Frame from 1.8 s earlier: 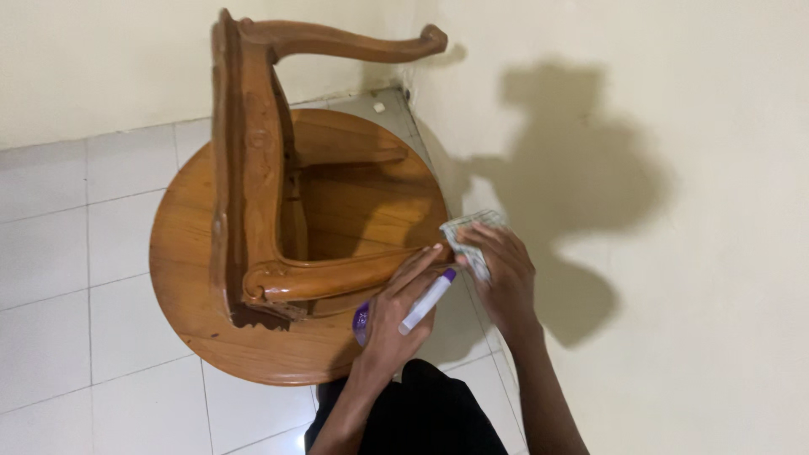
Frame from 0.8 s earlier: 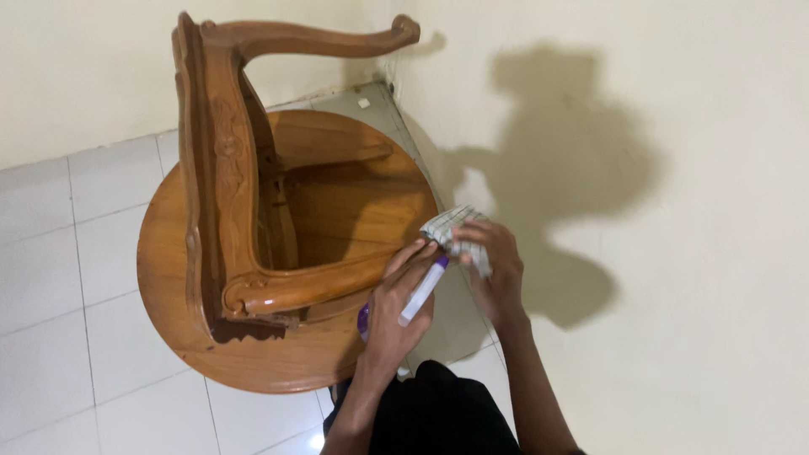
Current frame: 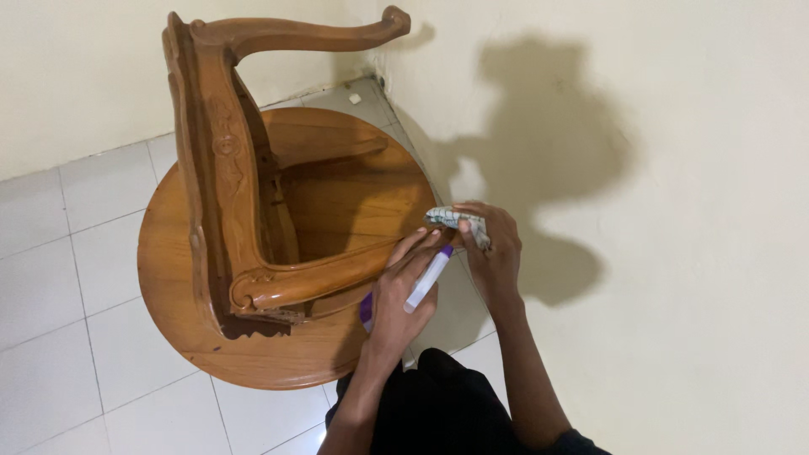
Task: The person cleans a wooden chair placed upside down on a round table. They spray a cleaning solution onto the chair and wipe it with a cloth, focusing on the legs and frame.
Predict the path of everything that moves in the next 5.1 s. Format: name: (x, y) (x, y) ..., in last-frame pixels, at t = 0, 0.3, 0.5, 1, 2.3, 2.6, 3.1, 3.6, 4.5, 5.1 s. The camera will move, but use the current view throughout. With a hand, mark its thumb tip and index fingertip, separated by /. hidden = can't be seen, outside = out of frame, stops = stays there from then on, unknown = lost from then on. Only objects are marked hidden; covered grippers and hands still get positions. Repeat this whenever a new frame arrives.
purple spray bottle with white head: (404, 293) (405, 292) (403, 292) (413, 299) (462, 339) (444, 355) (418, 353) (296, 388) (260, 377) (263, 379)
green and white checked cloth: (460, 225) (469, 217) (462, 222) (470, 231) (474, 249) (451, 262) (431, 267) (385, 263) (319, 266) (299, 218)
left hand: (425, 277)/(441, 248) (424, 277)/(440, 244) (424, 274)/(441, 248) (437, 278)/(446, 252) (473, 315)/(474, 289) (453, 330)/(449, 302) (428, 329)/(425, 305) (296, 364)/(291, 338) (260, 353)/(258, 340) (264, 362)/(266, 336)
right hand: (461, 227)/(463, 214) (467, 241)/(468, 225) (470, 220)/(470, 209) (488, 236)/(477, 220) (503, 241)/(474, 227) (480, 252)/(452, 238) (458, 255)/(434, 242) (392, 278)/(368, 250) (332, 296)/(290, 259) (300, 237)/(299, 210)

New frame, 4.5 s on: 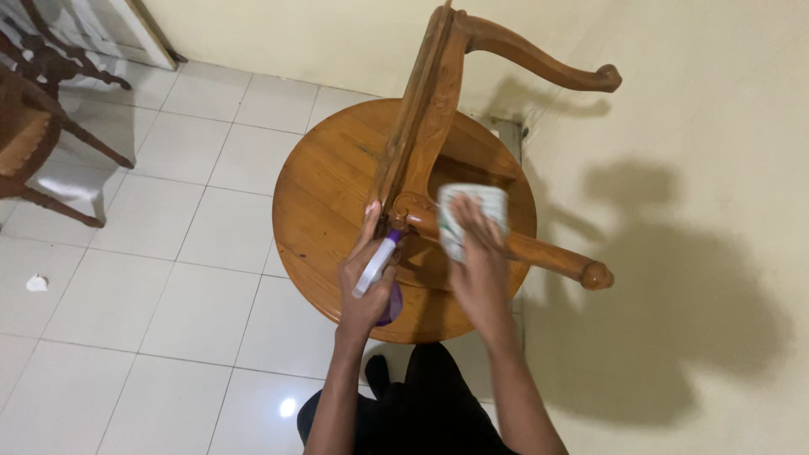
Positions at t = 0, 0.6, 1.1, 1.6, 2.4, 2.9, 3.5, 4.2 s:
green and white checked cloth: (473, 220) (479, 174) (437, 168) (437, 175) (440, 195) (436, 201) (456, 216) (488, 226)
left hand: (391, 260)/(395, 249) (386, 270)/(398, 251) (385, 273)/(401, 254) (387, 273)/(402, 258) (382, 274)/(397, 252) (381, 274)/(394, 253) (390, 266)/(400, 246) (389, 262)/(399, 239)
right hand: (463, 251)/(458, 201) (474, 188)/(479, 170) (434, 207)/(419, 160) (444, 204)/(419, 160) (448, 228)/(413, 194) (442, 241)/(410, 200) (435, 250)/(430, 206) (462, 248)/(465, 212)

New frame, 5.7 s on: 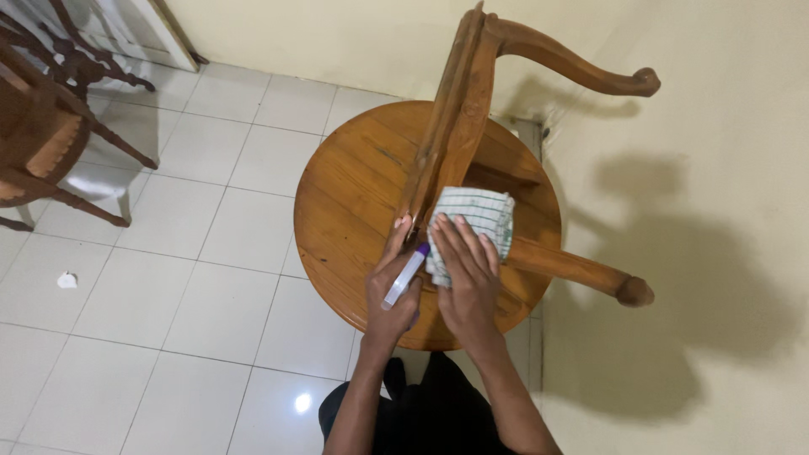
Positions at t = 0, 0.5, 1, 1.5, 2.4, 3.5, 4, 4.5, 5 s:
green and white checked cloth: (470, 231) (586, 251) (525, 244) (493, 229) (479, 227) (585, 265) (503, 238) (497, 230) (601, 264)
right hand: (452, 262)/(445, 226) (551, 263)/(563, 234) (499, 268)/(500, 237) (466, 248)/(464, 208) (455, 259)/(440, 219) (545, 263)/(560, 240) (477, 258)/(475, 225) (466, 247)/(468, 212) (560, 273)/(572, 245)

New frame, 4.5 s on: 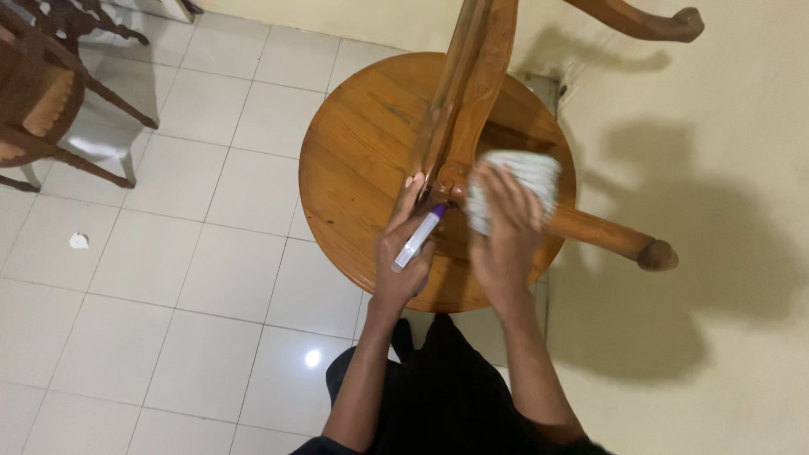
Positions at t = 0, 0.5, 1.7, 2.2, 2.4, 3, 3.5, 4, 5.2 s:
purple spray bottle with white head: (416, 245) (416, 249) (416, 259) (421, 257) (432, 264) (485, 271) (560, 297) (580, 304) (571, 270)
green and white checked cloth: (513, 191) (624, 228) (493, 185) (611, 228) (529, 205) (591, 226) (626, 256) (634, 252) (664, 255)
left hand: (423, 242)/(440, 214) (424, 243)/(443, 216) (427, 246)/(440, 219) (434, 244)/(447, 222) (441, 245)/(455, 221) (498, 256)/(523, 229) (577, 292)/(595, 280) (593, 293)/(606, 281) (582, 264)/(598, 243)
right hand: (479, 209)/(483, 171) (578, 237)/(593, 207) (460, 226)/(451, 181) (566, 233)/(582, 204) (497, 226)/(496, 193) (570, 255)/(568, 233) (671, 258)/(635, 228) (682, 248)/(639, 221) (662, 260)/(654, 230)

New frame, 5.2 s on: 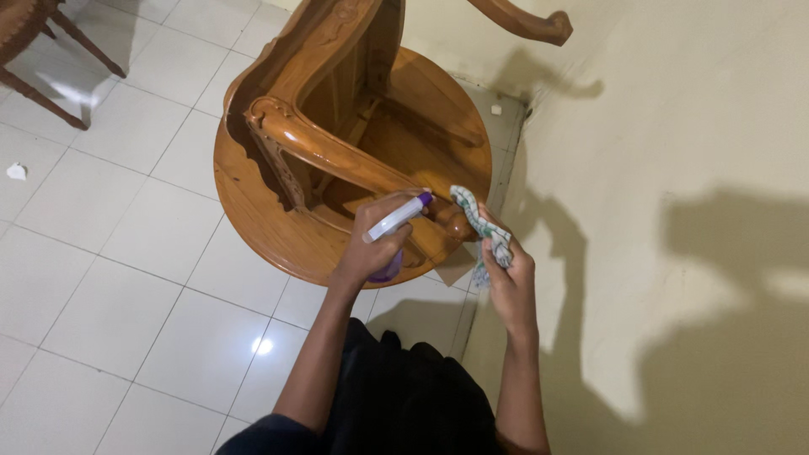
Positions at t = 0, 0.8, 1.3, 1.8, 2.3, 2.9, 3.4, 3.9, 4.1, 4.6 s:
purple spray bottle with white head: (392, 230) (396, 230) (402, 232) (402, 233) (405, 236) (406, 233) (407, 237) (405, 237) (405, 236) (411, 232)
green and white checked cloth: (483, 231) (464, 208) (462, 207) (462, 208) (465, 212) (474, 222) (476, 225) (474, 217) (480, 229) (479, 219)
left hand: (404, 226)/(423, 208) (407, 228)/(426, 204) (410, 228)/(430, 207) (411, 234)/(430, 207) (414, 238)/(432, 213) (415, 233)/(435, 209) stops
right hand: (478, 235)/(479, 205) (453, 222)/(449, 194) (458, 221)/(454, 190) (461, 236)/(448, 199) (454, 228)/(451, 201) (477, 229)/(479, 204) (473, 236)/(479, 211) (459, 237)/(454, 205) (463, 252)/(456, 224) (456, 242)/(454, 218)

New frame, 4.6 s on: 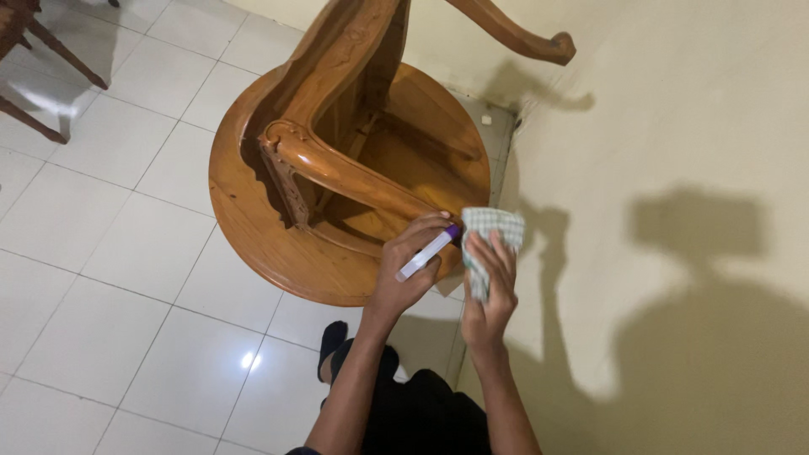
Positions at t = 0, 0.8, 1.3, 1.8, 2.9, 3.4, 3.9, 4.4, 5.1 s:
purple spray bottle with white head: (423, 258) (418, 257) (419, 262) (420, 265) (415, 254) (393, 238) (391, 249) (394, 260) (402, 256)
green and white checked cloth: (492, 246) (492, 247) (496, 256) (484, 244) (501, 209) (475, 187) (438, 217) (400, 188) (414, 190)
left hand: (431, 259)/(451, 233) (429, 257)/(448, 232) (430, 260)/(448, 233) (431, 263)/(449, 240) (437, 243)/(456, 230) (410, 236)/(431, 204) (398, 239)/(402, 205) (397, 247)/(395, 215) (402, 240)/(398, 210)
right hand: (469, 268)/(467, 245) (495, 245)/(489, 233) (498, 255)/(495, 234) (500, 273)/(473, 226) (542, 199)/(525, 184) (481, 189)/(473, 179) (455, 231)/(421, 204) (411, 205)/(403, 204) (424, 206)/(421, 213)

